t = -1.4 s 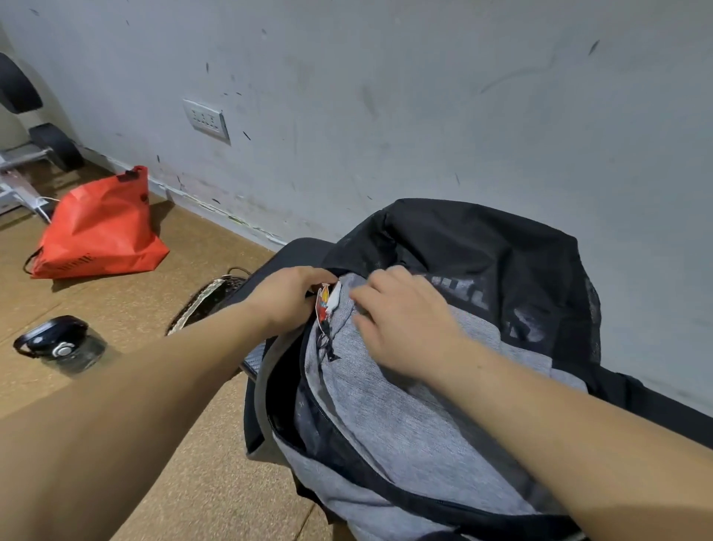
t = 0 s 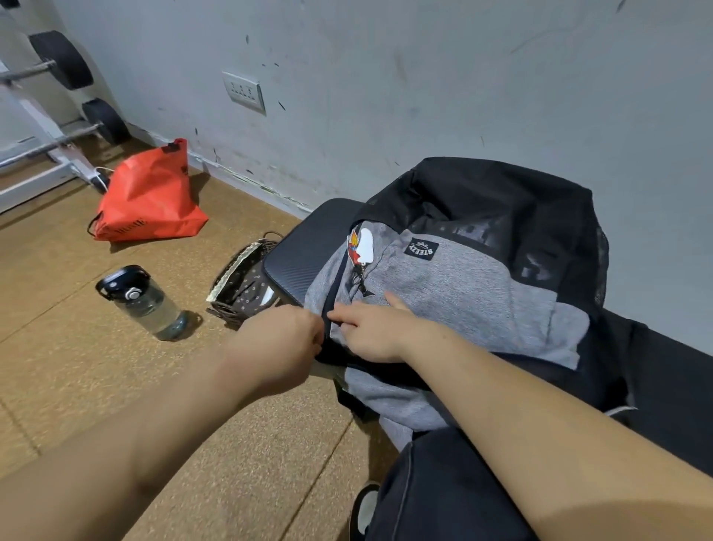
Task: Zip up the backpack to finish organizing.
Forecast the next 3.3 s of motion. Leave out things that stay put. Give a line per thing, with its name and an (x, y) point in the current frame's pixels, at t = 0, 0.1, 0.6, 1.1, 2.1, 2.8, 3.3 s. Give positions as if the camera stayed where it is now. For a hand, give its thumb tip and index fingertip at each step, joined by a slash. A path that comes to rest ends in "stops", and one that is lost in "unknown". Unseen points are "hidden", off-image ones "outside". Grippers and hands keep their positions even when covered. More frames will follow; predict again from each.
gray and black backpack: (457, 281) (455, 280) (460, 287) (473, 296) (476, 295) (462, 294) (454, 286)
left hand: (308, 341)/(307, 351) (318, 366)/(313, 379) (348, 344)/(336, 370) (358, 359)/(363, 357) (442, 367)/(429, 364) (526, 362)/(519, 352) (508, 371)/(496, 368)
right hand: (347, 323)/(326, 310) (349, 325)/(326, 311) (352, 371)/(341, 360) (374, 355)/(380, 363) (493, 356)/(493, 359) (563, 363)/(558, 367) (578, 331)/(578, 341)

